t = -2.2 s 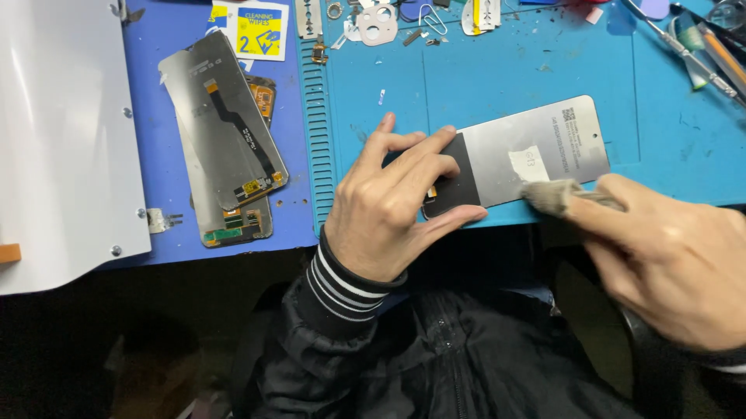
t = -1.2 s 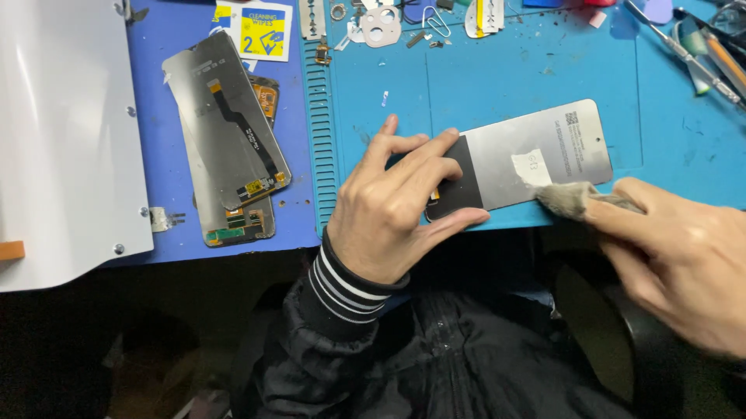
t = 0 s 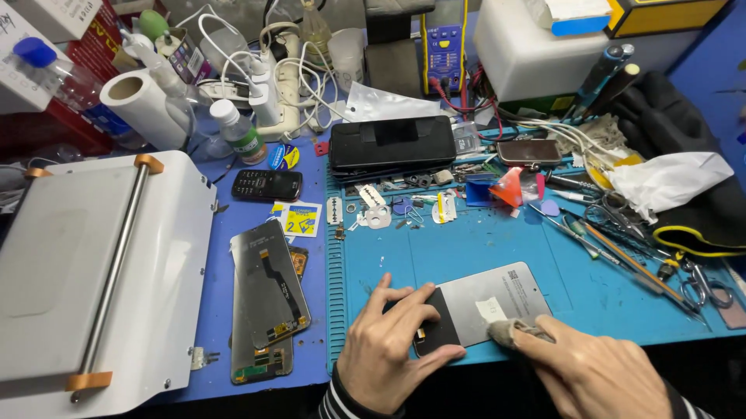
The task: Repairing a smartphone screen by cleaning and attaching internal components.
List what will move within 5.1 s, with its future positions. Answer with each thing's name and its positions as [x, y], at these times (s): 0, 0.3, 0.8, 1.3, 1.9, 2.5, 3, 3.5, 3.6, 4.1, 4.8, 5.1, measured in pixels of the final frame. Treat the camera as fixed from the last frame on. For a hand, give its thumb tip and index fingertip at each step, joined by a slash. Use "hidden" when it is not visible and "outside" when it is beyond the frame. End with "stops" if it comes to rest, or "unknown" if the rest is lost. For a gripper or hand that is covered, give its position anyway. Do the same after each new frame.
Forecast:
dirty gray cleaning cloth: [509, 333] [503, 329] [553, 334] [483, 338] [550, 334] [518, 280] [539, 316] [526, 283] [551, 322] [523, 271] [543, 301] [539, 298]
right hand: [533, 364]/[498, 328] [531, 358]/[491, 323] [579, 360]/[540, 330] [524, 361]/[503, 344] [578, 343]/[550, 335] [544, 307]/[531, 299] [570, 333]/[530, 308] [568, 312]/[554, 312] [573, 334]/[568, 332] [558, 292]/[548, 299] [569, 324]/[560, 318] [574, 330]/[562, 322]

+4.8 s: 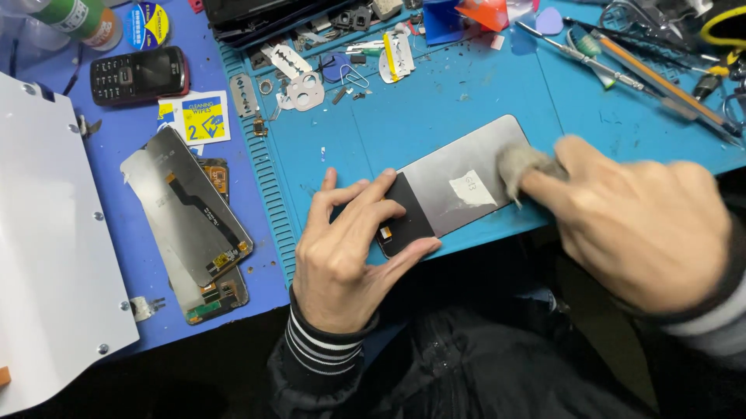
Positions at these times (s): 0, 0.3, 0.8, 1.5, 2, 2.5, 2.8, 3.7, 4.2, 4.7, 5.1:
dirty gray cleaning cloth: [521, 165] [516, 163] [520, 152] [513, 126] [544, 174] [526, 146] [481, 153] [473, 150] [527, 184] [511, 153] [509, 145]
left hand: [439, 241]/[398, 217] [439, 241]/[398, 217] [439, 242]/[399, 217] [438, 242]/[397, 216] [438, 241]/[397, 218] [432, 243]/[392, 219] [431, 242]/[390, 218] [427, 239]/[387, 217] [427, 239]/[385, 216] [426, 249]/[382, 220] [425, 252]/[382, 221]
right hand: [552, 188]/[541, 183] [558, 193]/[543, 187] [551, 169]/[550, 177] [553, 147]/[546, 152] [568, 194]/[550, 176] [557, 183]/[549, 168] [517, 189]/[507, 179] [522, 183]/[501, 182] [556, 206]/[528, 183] [555, 185]/[518, 164] [534, 168]/[509, 152]

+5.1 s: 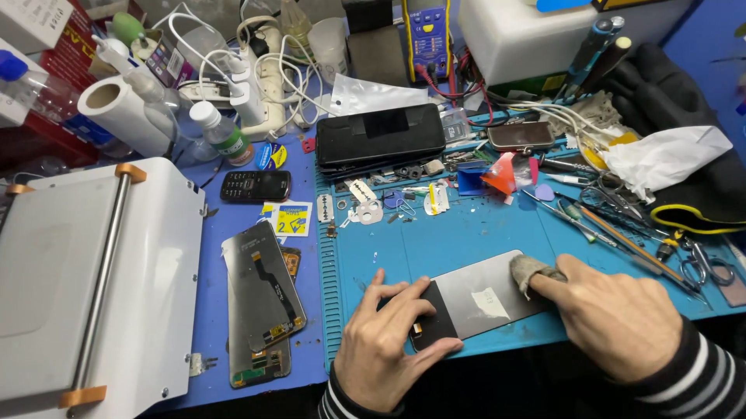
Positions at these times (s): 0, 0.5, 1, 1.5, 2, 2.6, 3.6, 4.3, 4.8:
dirty gray cleaning cloth: [528, 271] [480, 275] [514, 272] [463, 285] [500, 284] [553, 268] [508, 338] [545, 299] [536, 275]
right hand: [549, 292]/[528, 277] [515, 289]/[502, 285] [530, 292]/[521, 290] [506, 305]/[492, 301] [526, 300]/[507, 298] [564, 283]/[556, 281] [560, 361]/[533, 350] [564, 317]/[535, 299] [548, 286]/[531, 276]

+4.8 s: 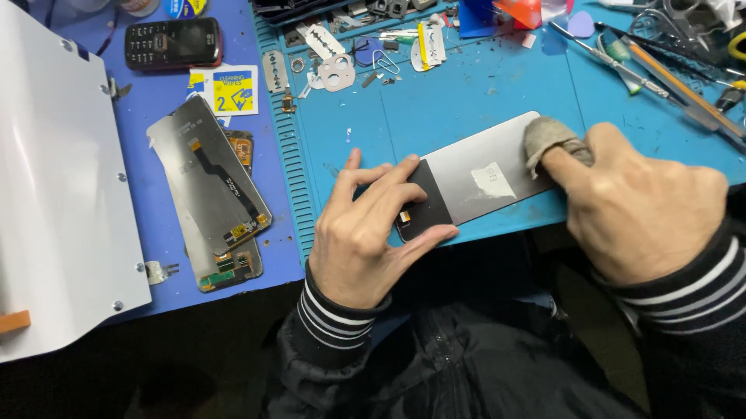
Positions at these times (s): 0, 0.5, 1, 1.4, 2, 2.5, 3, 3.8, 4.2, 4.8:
dirty gray cleaning cloth: [548, 139] [523, 124] [432, 162] [474, 145] [440, 207] [448, 216] [454, 234] [419, 200] [468, 356] [467, 390]
left hand: [456, 225]/[417, 197] [453, 226]/[415, 200] [451, 226]/[417, 198] [450, 227]/[411, 203] [446, 227]/[409, 197] [444, 241]/[412, 190] [437, 239]/[404, 188] [409, 229]/[385, 200] [370, 215]/[332, 187] [481, 385]/[451, 345]
right hand: [562, 152]/[541, 140] [558, 141]/[530, 136] [473, 174]/[452, 158] [499, 170]/[474, 162] [479, 228]/[463, 217] [482, 233]/[471, 223] [493, 239]/[470, 231] [466, 221]/[447, 211] [498, 359]/[487, 356] [469, 364]/[469, 350]

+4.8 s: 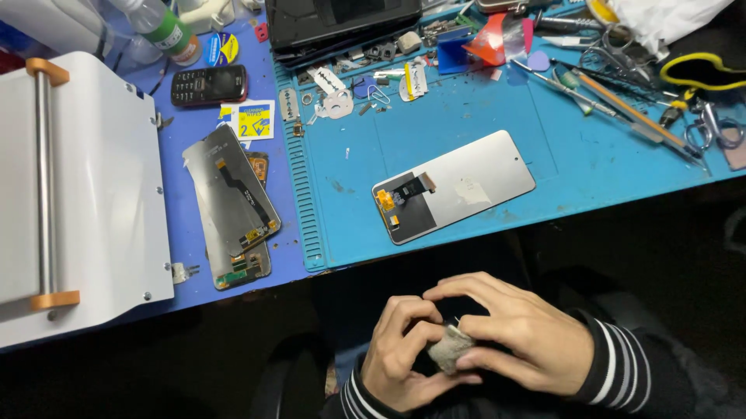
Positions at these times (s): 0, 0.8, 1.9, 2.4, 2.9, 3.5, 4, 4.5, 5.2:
silver-backed phone screen with orange-taped flex cable: [455, 187] [455, 187] [456, 186] [465, 183] [477, 182] [452, 232] [467, 225] [444, 227] [434, 238]
dirty gray cleaning cloth: [450, 348] [427, 326] [700, 118] [676, 120] stops
black tweezers: [606, 83] [606, 83] [606, 83] hidden hidden hidden hidden [616, 57] hidden
left hand: [471, 372]/[444, 338] [437, 332]/[410, 337] [451, 222]/[404, 164] [447, 232]/[414, 169] [456, 200]/[434, 139] [467, 224]/[483, 192] [457, 222]/[481, 190] [434, 234]/[464, 200] [440, 226]/[447, 216]
right hand: [459, 350]/[460, 343] [444, 326]/[441, 318] [706, 138]/[691, 135] [490, 171]/[488, 111] [520, 180]/[505, 153] [479, 282]/[466, 223] [628, 58]/[625, 39] [639, 32]/[621, 25] [645, 218]/[595, 100]

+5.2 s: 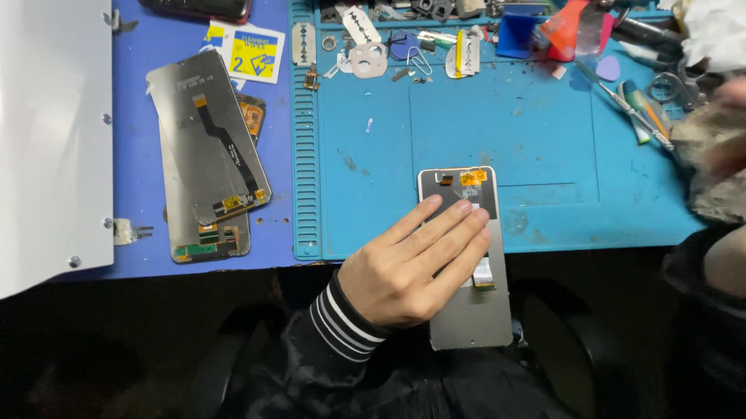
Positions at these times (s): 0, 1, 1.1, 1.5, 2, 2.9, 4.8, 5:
silver-backed phone screen with orange-taped flex cable: [467, 262] [441, 234] stops
black tweezers: hidden [585, 227] [586, 226] [585, 231] [589, 231] [566, 222] [579, 226] [588, 232]
left hand: [477, 248]/[487, 237] [447, 225]/[463, 215] [446, 223]/[463, 213] [449, 224]/[463, 214] [448, 221]/[463, 214] [446, 226]/[459, 216] stops
right hand: [704, 277]/[678, 119] [540, 206]/[563, 209] [540, 205]/[551, 215] [542, 214]/[543, 216] [519, 231]/[521, 214] [475, 227]/[472, 205] [530, 210]/[519, 209] [532, 230]/[522, 217]

